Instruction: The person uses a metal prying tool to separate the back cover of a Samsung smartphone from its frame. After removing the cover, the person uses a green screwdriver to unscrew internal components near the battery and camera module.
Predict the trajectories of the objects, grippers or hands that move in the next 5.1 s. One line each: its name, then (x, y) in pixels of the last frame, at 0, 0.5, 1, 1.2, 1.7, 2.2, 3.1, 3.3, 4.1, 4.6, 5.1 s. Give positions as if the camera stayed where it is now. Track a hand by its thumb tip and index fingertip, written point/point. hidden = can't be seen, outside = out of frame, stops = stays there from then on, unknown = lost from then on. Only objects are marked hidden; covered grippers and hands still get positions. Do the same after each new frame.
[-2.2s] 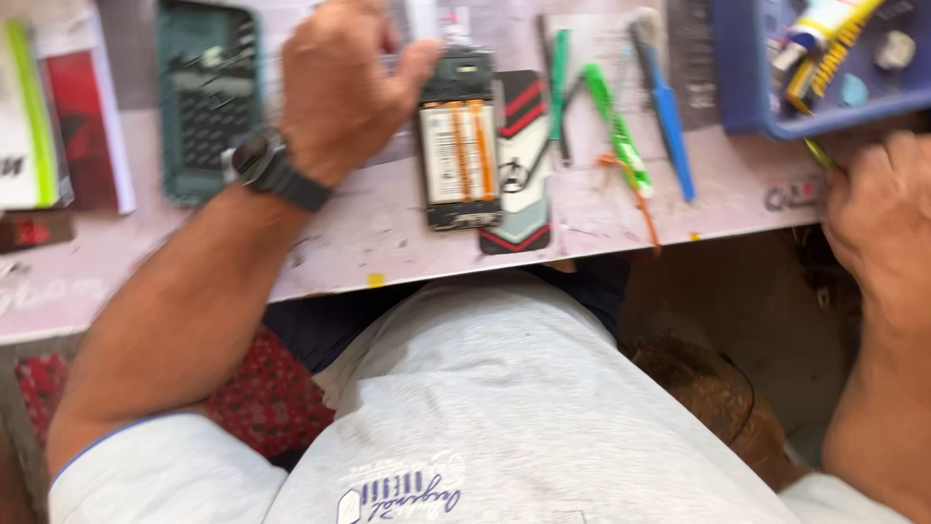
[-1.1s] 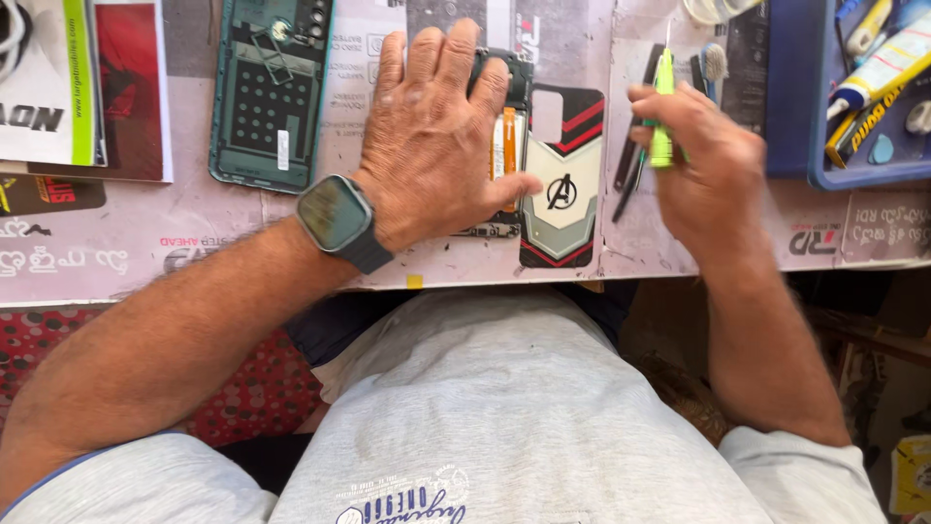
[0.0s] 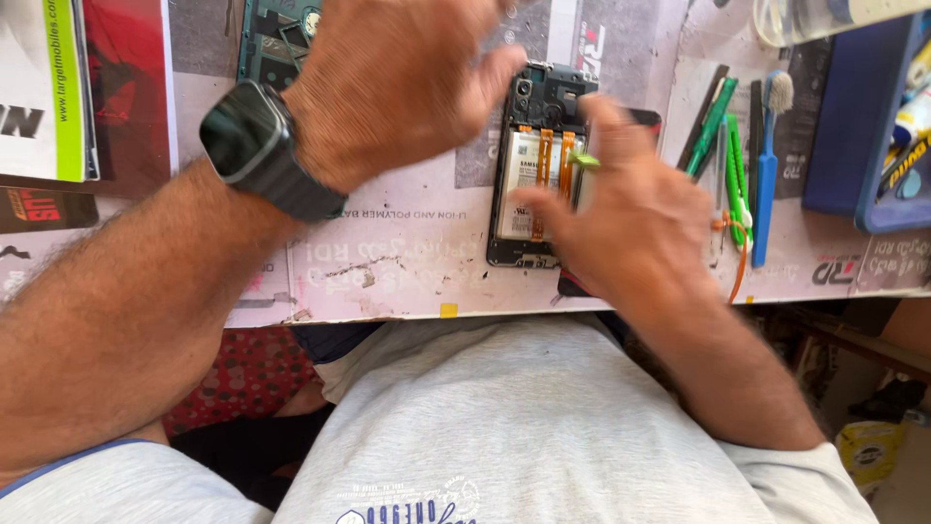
opened Samsung smartphone: (540, 166) (569, 151) (750, 89) (724, 99) (559, 149) (539, 186) (542, 181) (543, 182) (540, 183) stops
green screwdriver: (583, 159) (600, 126) (591, 138) (588, 142) (580, 153) (601, 166) (594, 125) (592, 124) (579, 126) (567, 123) (517, 133)
right hand: (540, 188)/(607, 91) (570, 192)/(593, 80) (865, 100)/(712, 99) (823, 108)/(677, 105) (526, 207)/(604, 96) (564, 185)/(594, 174) (600, 139)/(657, 85) (599, 136)/(658, 85) (583, 144)/(629, 94) (579, 128)/(623, 106) (564, 132)/(572, 133)

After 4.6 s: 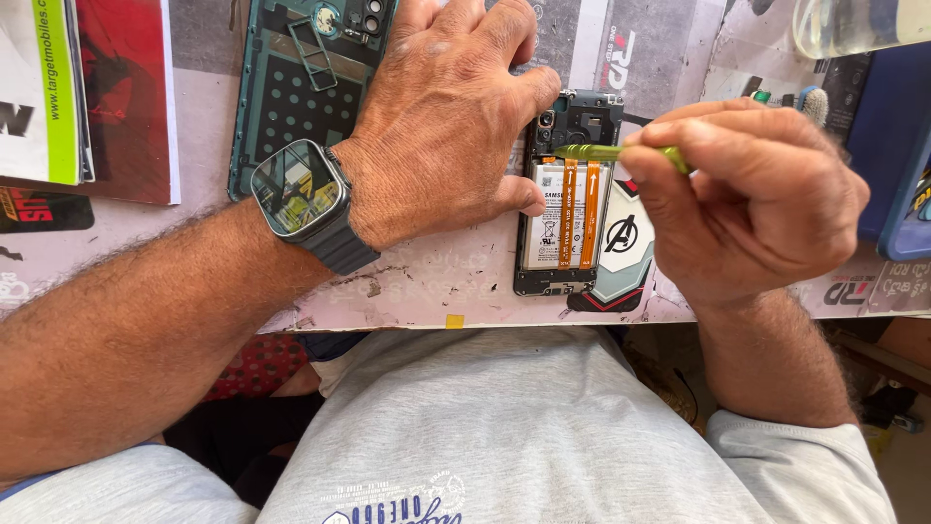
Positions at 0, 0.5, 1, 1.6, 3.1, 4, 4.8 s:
green screwdriver: (617, 153) (562, 162) (566, 164) (587, 167) (584, 173) (564, 169) (580, 166)
left hand: (541, 207)/(541, 92) (539, 215)/(539, 100) (537, 211)/(540, 96) (534, 214)/(542, 104) (525, 215)/(540, 96) stops
right hand: (629, 159)/(684, 145) (615, 167)/(625, 172) (613, 187)/(619, 164) (608, 182)/(616, 159) (596, 197)/(602, 176) (601, 180)/(603, 166) (595, 181)/(606, 153)

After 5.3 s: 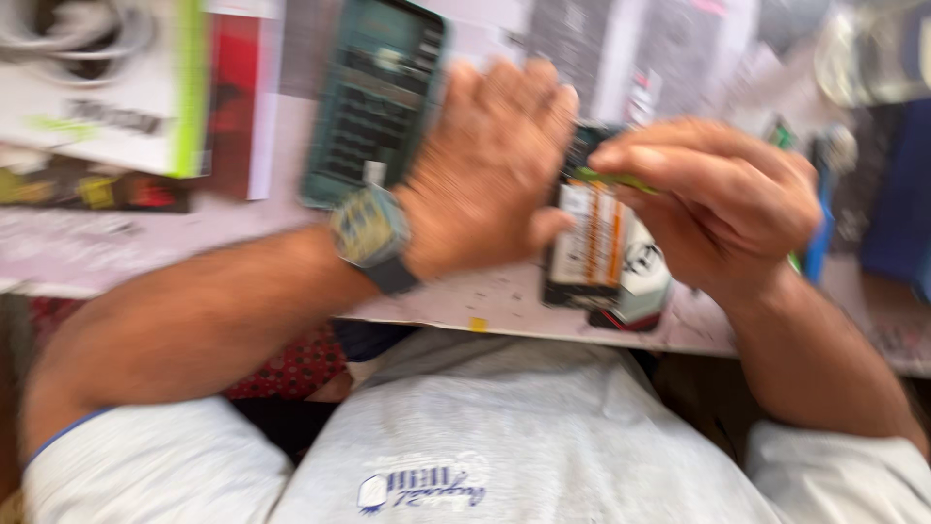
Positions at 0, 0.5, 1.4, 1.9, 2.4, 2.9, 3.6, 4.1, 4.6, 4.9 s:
opened Samsung smartphone: (589, 218) (599, 219) (599, 219) (602, 231) stops
green screwdriver: (614, 179) (616, 169) (631, 182) (631, 184) (634, 188) (637, 176) (695, 136) (681, 123) (665, 142) (635, 134)
left hand: (561, 212)/(554, 110) (567, 227)/(520, 202) (575, 241)/(520, 199) (543, 157)/(578, 142) (563, 167)/(582, 168) (562, 165)/(582, 169) (584, 213)/(576, 135) (580, 215)/(576, 139) (580, 216)/(578, 139) (588, 217)/(579, 134)
right hand: (619, 185)/(641, 159) (636, 174)/(656, 143) (640, 199)/(651, 167) (633, 205)/(658, 164) (633, 206)/(650, 170) (646, 186)/(661, 151) (694, 148)/(775, 101) (686, 133)/(762, 95) (665, 149)/(707, 120) (644, 146)/(679, 117)

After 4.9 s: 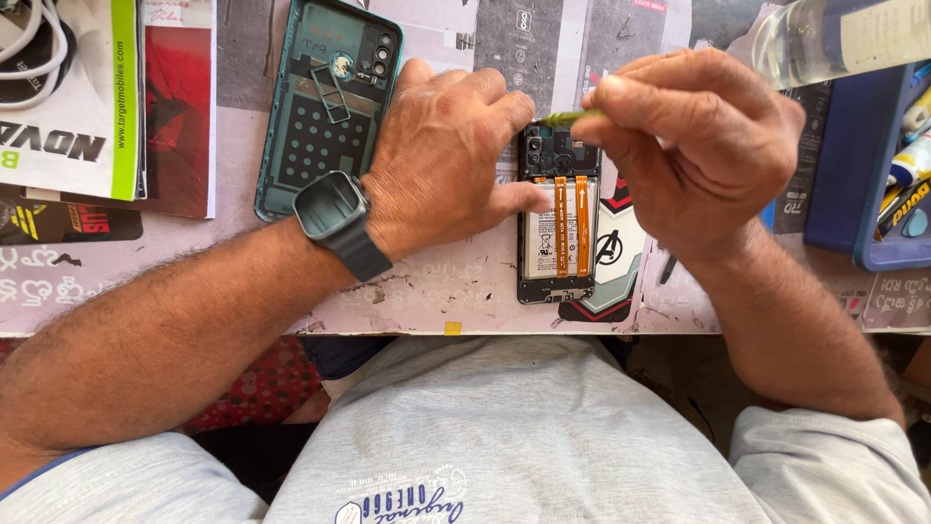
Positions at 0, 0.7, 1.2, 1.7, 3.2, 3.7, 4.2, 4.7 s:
left hand: (538, 204)/(521, 123) (538, 199)/(509, 122) (534, 199)/(510, 119) (527, 203)/(513, 116) (519, 211)/(517, 122) stops
right hand: (579, 128)/(608, 97) (580, 121)/(578, 94) (587, 115)/(590, 84) (582, 122)/(588, 86) (578, 128)/(584, 103) (587, 117)/(589, 88) (584, 119)/(596, 90) (570, 133)/(580, 102)

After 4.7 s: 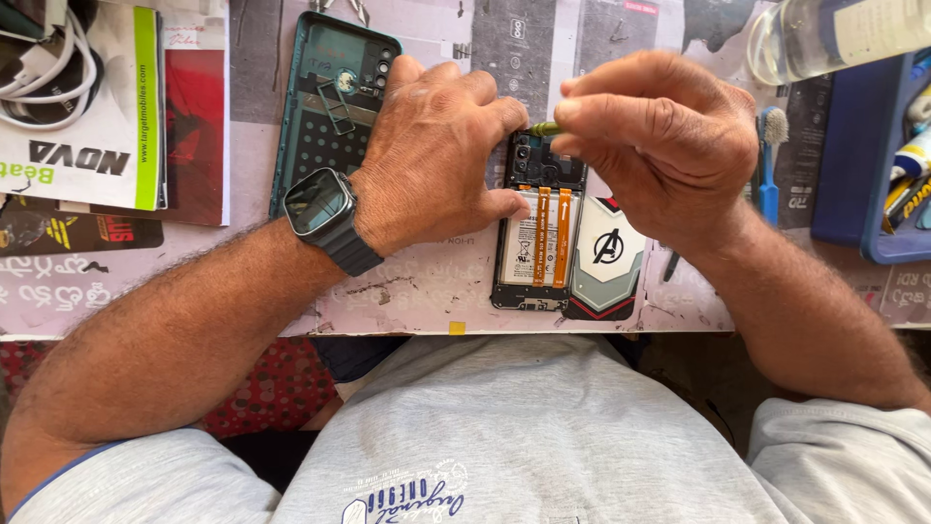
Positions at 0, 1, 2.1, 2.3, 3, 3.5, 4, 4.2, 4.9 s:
green screwdriver: (545, 130) (574, 110) (619, 112) (620, 107) (567, 132) (568, 126) (573, 125) (576, 115) (575, 123)
left hand: (523, 214)/(517, 127) (525, 207)/(517, 124) (525, 157)/(517, 126) (526, 159)/(514, 128) (524, 161)/(512, 132) stops
right hand: (562, 138)/(569, 108) (581, 116)/(593, 80) (622, 114)/(678, 80) (621, 108)/(682, 76) (591, 131)/(609, 110) (592, 118)/(599, 98) (594, 115)/(600, 91) (594, 122)/(593, 89) (579, 129)/(589, 100)

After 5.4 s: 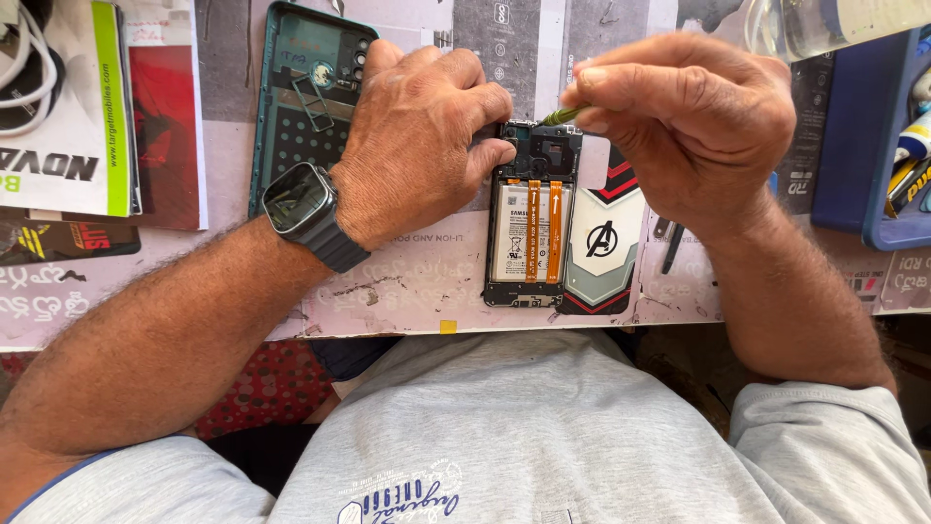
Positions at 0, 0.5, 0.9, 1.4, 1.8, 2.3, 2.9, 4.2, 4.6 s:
green screwdriver: (561, 116) (569, 110) (571, 104) (577, 99) (561, 113) (572, 110) (560, 127) (567, 121) (584, 113)
right hand: (588, 110)/(590, 81) (590, 113)/(600, 81) (583, 110)/(594, 81) (592, 107)/(599, 73) (581, 117)/(586, 83) (582, 108)/(591, 81) (580, 151)/(586, 131) (583, 133)/(593, 99) (593, 129)/(600, 90)

